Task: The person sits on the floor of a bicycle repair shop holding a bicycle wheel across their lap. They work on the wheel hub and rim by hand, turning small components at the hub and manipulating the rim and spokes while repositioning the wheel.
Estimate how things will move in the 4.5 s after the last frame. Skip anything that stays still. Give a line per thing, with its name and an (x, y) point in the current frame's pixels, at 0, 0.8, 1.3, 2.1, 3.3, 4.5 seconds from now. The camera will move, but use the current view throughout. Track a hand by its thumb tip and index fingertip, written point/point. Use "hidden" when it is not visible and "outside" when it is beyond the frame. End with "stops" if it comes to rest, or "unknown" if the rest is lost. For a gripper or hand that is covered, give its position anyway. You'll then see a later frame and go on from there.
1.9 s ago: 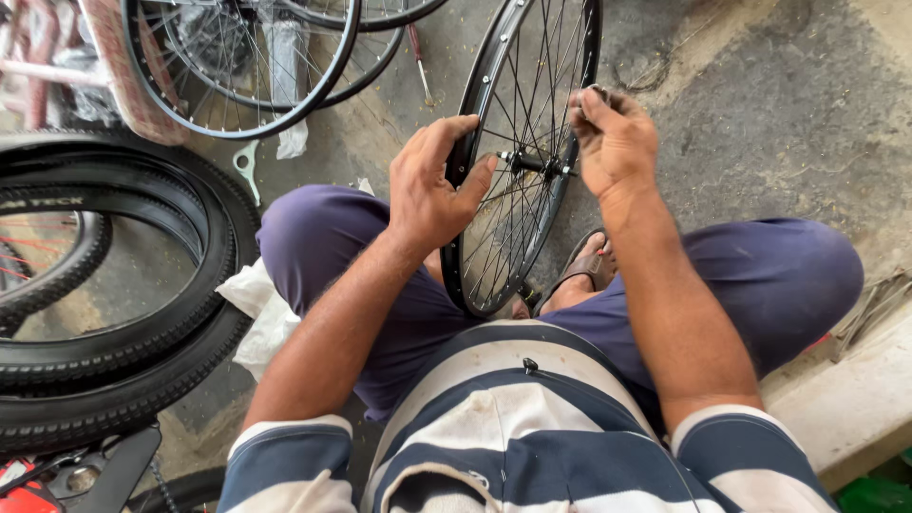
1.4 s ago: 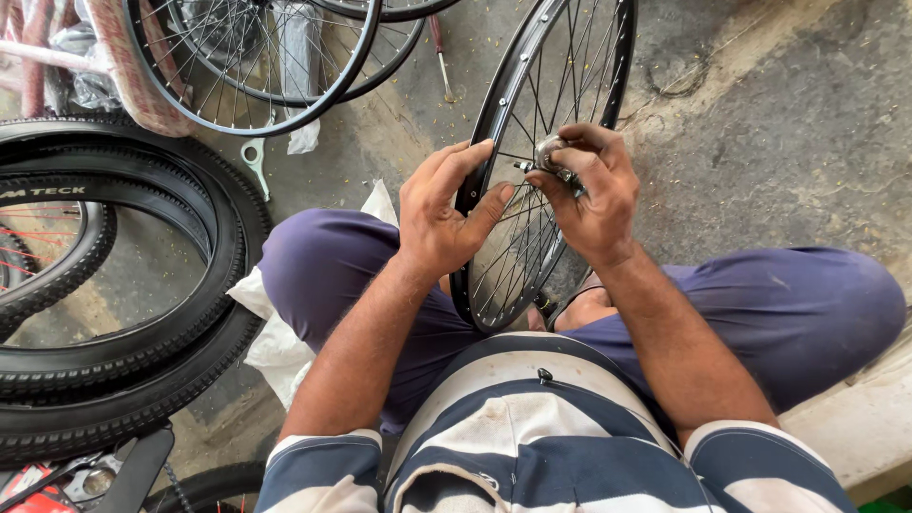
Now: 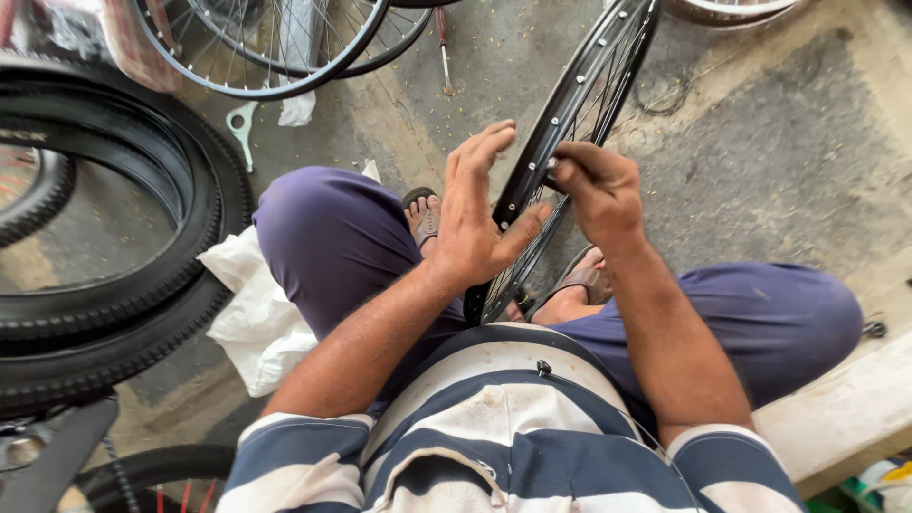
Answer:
black spoked bicycle wheel: (556, 157) (564, 156) (567, 159) (566, 156) (579, 163) (584, 161)
small round silver spoke wrench: (553, 167) (582, 192) hidden hidden hidden hidden
left hand: (544, 208)/(505, 131) (570, 225)/(511, 129) (572, 226)/(513, 131) (572, 229)/(514, 134) (582, 237)/(531, 139) (604, 227)/(580, 101)
right hand: (556, 169)/(551, 158) (556, 200)/(564, 150) (566, 198)/(572, 160) (573, 197)/(591, 164) (565, 196)/(578, 156) (600, 202)/(602, 179)

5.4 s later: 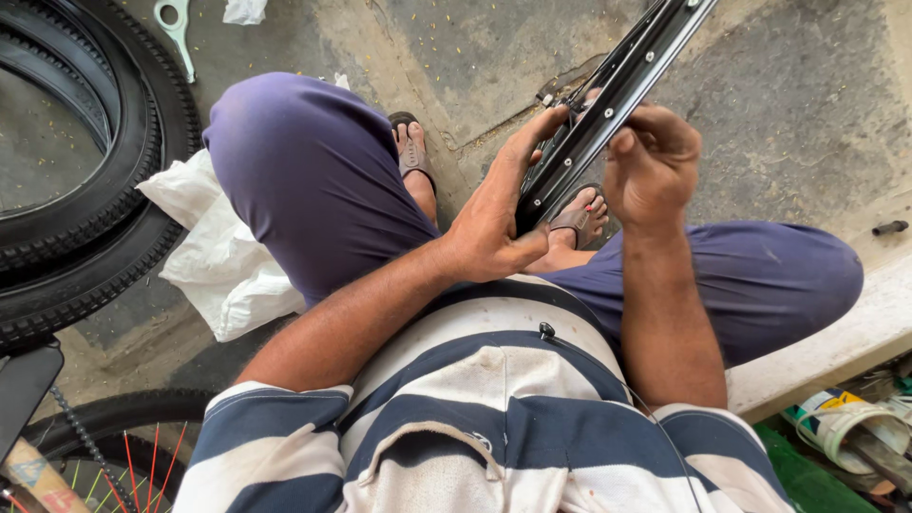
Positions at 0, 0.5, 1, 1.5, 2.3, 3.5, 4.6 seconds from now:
black spoked bicycle wheel: (596, 121) (598, 108) (601, 98) (607, 102) (608, 103) stops
left hand: (534, 224)/(548, 110) (534, 232)/(540, 110) (524, 232)/(528, 109) (527, 234)/(533, 111) (532, 236)/(538, 116) stops
right hand: (631, 139)/(639, 113) (632, 134)/(630, 112) (593, 149)/(613, 105) (591, 145)/(609, 114) (600, 152)/(619, 122) (602, 160)/(617, 132) (616, 157)/(623, 135)

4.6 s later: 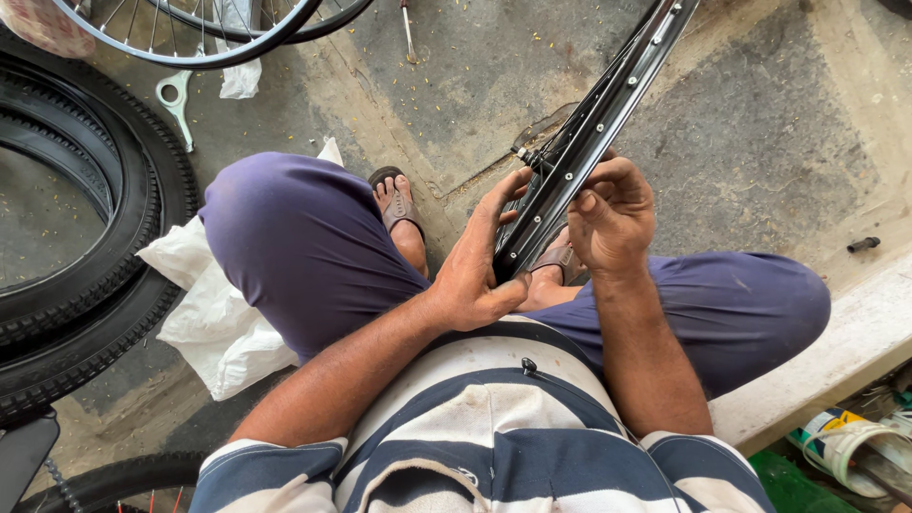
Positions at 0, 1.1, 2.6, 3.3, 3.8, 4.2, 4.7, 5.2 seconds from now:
left hand: (515, 279)/(514, 172) (521, 284)/(522, 175) (527, 248)/(523, 139) (527, 245)/(516, 132) (529, 247)/(513, 133) (531, 251)/(516, 135) (530, 254)/(517, 137) (547, 245)/(523, 138)
right hand: (586, 201)/(590, 181) (584, 204)/(570, 160) (577, 186)/(578, 170) (550, 189)/(568, 165) (541, 186)/(554, 164) (542, 184)/(562, 157) (550, 205)/(567, 161) (555, 197)/(573, 168)

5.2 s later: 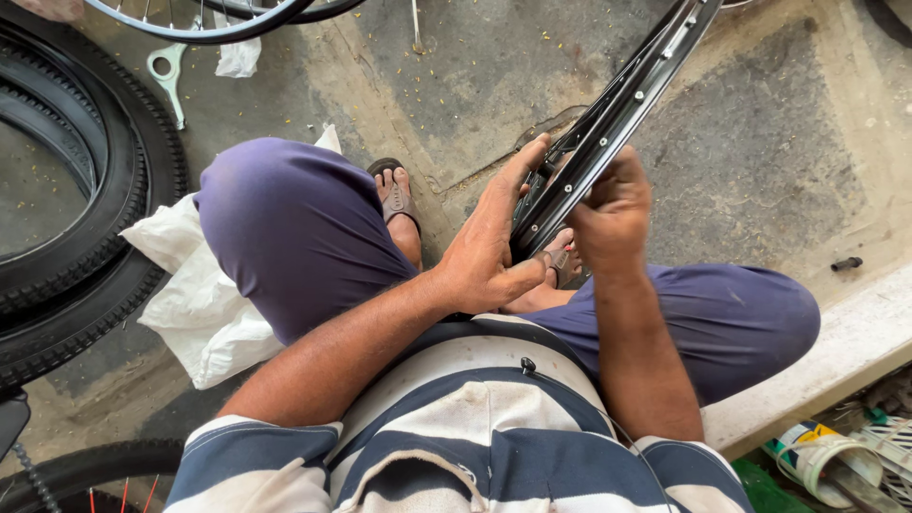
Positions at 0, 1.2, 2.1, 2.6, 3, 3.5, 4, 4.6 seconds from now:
small round silver spoke wrench: hidden (552, 193) hidden hidden hidden hidden hidden (568, 179)
left hand: (549, 250)/(532, 140) (547, 255)/(541, 146) (601, 218)/(596, 75) (596, 263)/(563, 109) (596, 262)/(566, 113) (605, 175)/(609, 39) (526, 258)/(521, 146) (532, 247)/(539, 126)
right hand: (558, 202)/(579, 174) (557, 185)/(566, 160) (599, 182)/(599, 162) (583, 193)/(583, 165) (606, 199)/(575, 178) (598, 173)/(592, 172) (564, 178)/(541, 172) (568, 208)/(573, 165)

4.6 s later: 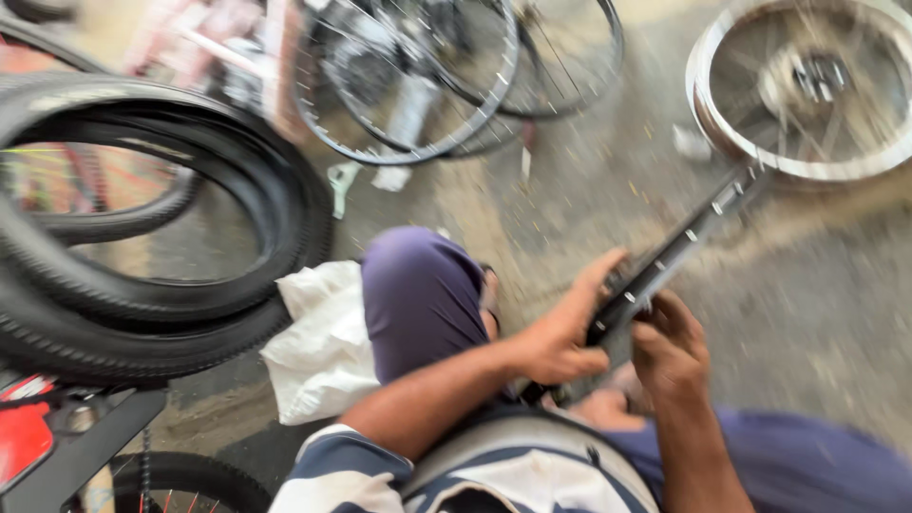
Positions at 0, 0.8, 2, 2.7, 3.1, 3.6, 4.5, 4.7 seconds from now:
left hand: (601, 357)/(618, 254) (593, 348)/(596, 248) (599, 363)/(600, 255) (606, 374)/(605, 258) (604, 374)/(605, 260) (637, 351)/(635, 236) (587, 368)/(591, 268) (582, 366)/(586, 265)
right hand: (642, 333)/(650, 295) (607, 317)/(617, 277) (631, 329)/(644, 304) (644, 328)/(652, 301) (624, 332)/(645, 296) (653, 323)/(658, 309) (608, 308)/(625, 284) (626, 323)/(643, 299)

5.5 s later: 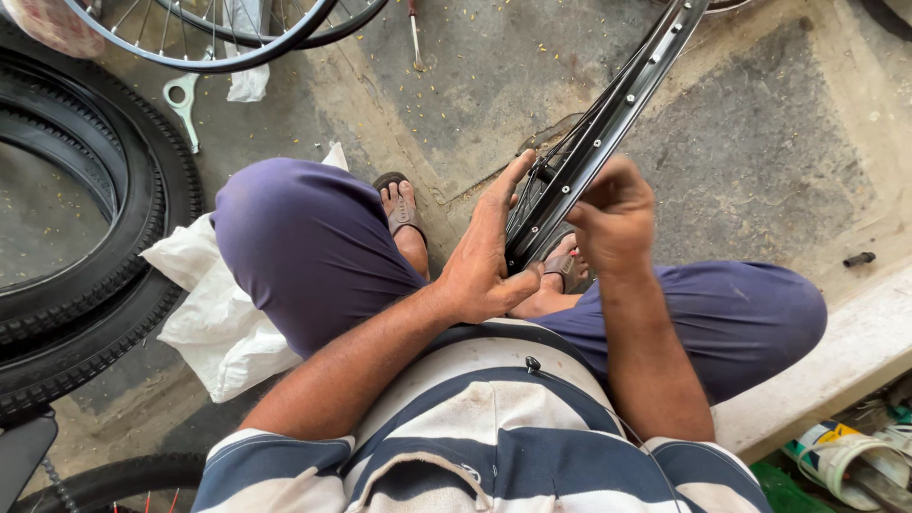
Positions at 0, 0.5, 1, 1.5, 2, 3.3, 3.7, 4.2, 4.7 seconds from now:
black spoked bicycle wheel: (581, 157) (590, 154) (592, 153) (599, 155) (602, 156) (569, 157) (585, 168) (578, 168) (576, 166)
small round silver spoke wrench: hidden hidden hidden (556, 187) (564, 190) (614, 159) hidden hidden hidden
left hand: (529, 267)/(517, 159) (533, 270)/(522, 160) (534, 268)/(522, 159) (542, 271)/(530, 166) (543, 273)/(537, 169) (552, 215)/(562, 102) (526, 273)/(545, 179) (520, 273)/(511, 160) (520, 272)/(511, 159)
right hand: (560, 193)/(580, 171) (554, 204)/(571, 159) (582, 203)/(598, 181) (557, 198)/(574, 162) (562, 200)/(569, 171) (620, 181)/(628, 161) (577, 186)/(568, 177) (535, 227)/(550, 182) (565, 221)/(572, 193)

